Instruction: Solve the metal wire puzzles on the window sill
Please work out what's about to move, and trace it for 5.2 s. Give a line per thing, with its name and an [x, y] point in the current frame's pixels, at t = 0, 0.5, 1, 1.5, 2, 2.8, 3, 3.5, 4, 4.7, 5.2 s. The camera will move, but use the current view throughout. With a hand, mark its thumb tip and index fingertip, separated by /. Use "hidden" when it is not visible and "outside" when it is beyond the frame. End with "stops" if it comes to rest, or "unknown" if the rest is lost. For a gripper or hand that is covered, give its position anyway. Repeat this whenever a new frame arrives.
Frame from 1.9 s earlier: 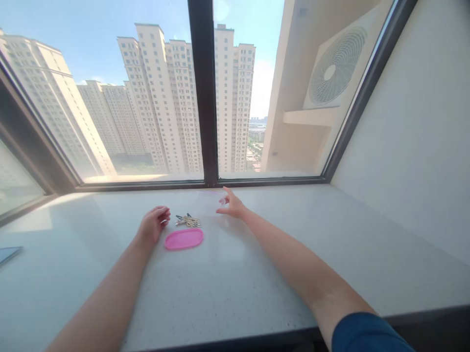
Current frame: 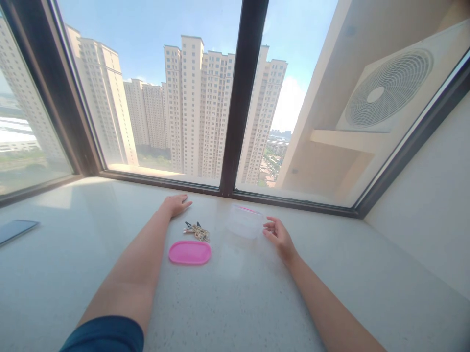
left hand: [192, 202]/[190, 197] [195, 206]/[194, 205] [208, 220]/[209, 224] [217, 224]/[217, 228] [221, 230]/[221, 235] [223, 239]/[222, 238] [222, 237]/[223, 234] [216, 239]/[216, 238] [210, 247]/[209, 247] [214, 238]/[214, 239] [221, 234]/[220, 234]
right hand: [265, 231]/[267, 219] [266, 228]/[269, 221] [267, 226]/[269, 224] [271, 224]/[268, 228] [255, 239]/[257, 224] [257, 234]/[259, 225] [244, 247]/[242, 243] [223, 272]/[212, 249] [224, 275]/[215, 252] [226, 267]/[221, 248] [228, 264]/[222, 242]

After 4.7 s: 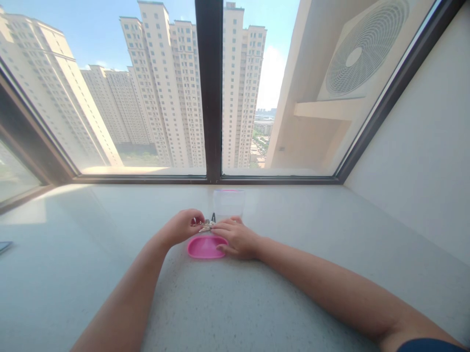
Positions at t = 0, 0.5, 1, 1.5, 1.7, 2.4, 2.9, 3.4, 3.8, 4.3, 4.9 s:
looped metal wire puzzle piece: hidden hidden [208, 220] [211, 222] [214, 222] [209, 219] [213, 221] [208, 218] [205, 209] [203, 210] [210, 213]
looped metal wire puzzle piece: hidden hidden hidden [219, 222] [222, 225] [234, 222] [226, 223] [229, 221] [235, 218] [233, 217] [231, 218]
left hand: [204, 225]/[204, 226] [209, 221]/[209, 220] [210, 220]/[211, 219] [210, 221]/[211, 219] [215, 225]/[217, 220] [209, 220]/[213, 218] [212, 223]/[216, 222] [212, 215]/[211, 216] [212, 210]/[208, 211] [210, 213]/[207, 215] [216, 219]/[214, 221]
right hand: [218, 249]/[211, 233] [220, 246]/[211, 227] [225, 242]/[214, 228] [229, 232]/[222, 218] [225, 234]/[218, 220] [231, 224]/[230, 225] [228, 224]/[229, 227] [228, 227]/[231, 229] [231, 228]/[230, 226] [230, 228]/[230, 225] [229, 231]/[228, 229]

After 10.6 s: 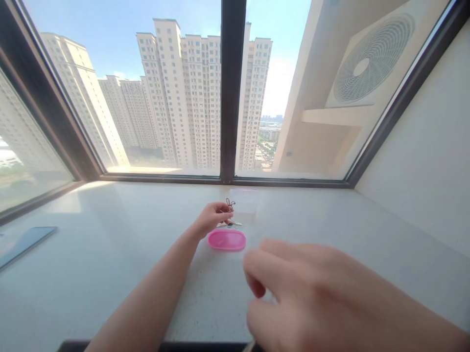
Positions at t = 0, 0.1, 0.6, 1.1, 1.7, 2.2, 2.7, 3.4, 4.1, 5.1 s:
looped metal wire puzzle piece: [230, 205] [230, 206] [230, 208] [238, 210] [239, 210] [239, 210] [240, 211] [239, 212] [234, 207] [233, 209]
looped metal wire puzzle piece: hidden [241, 261] [246, 215] [249, 213] stops
left hand: [234, 215]/[233, 213] [234, 216]/[233, 215] [235, 218]/[233, 216] [242, 220]/[240, 218] [243, 221]/[241, 219] [245, 221]/[241, 219] [244, 221]/[242, 220] [244, 222]/[241, 220] [239, 216]/[237, 215] [240, 218]/[236, 217]
right hand: [268, 308]/[275, 335] [245, 261]/[250, 273] [245, 224]/[246, 225] [247, 224]/[247, 221] [247, 223]/[246, 220] [246, 222]/[246, 219] [246, 223]/[247, 220] stops

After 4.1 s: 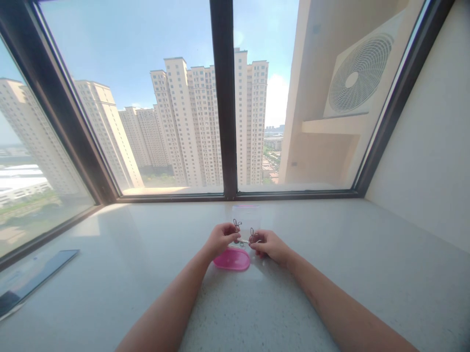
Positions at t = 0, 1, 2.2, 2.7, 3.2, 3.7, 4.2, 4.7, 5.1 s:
left hand: [241, 235]/[239, 233] [242, 237]/[239, 236] [245, 246]/[243, 244] stops

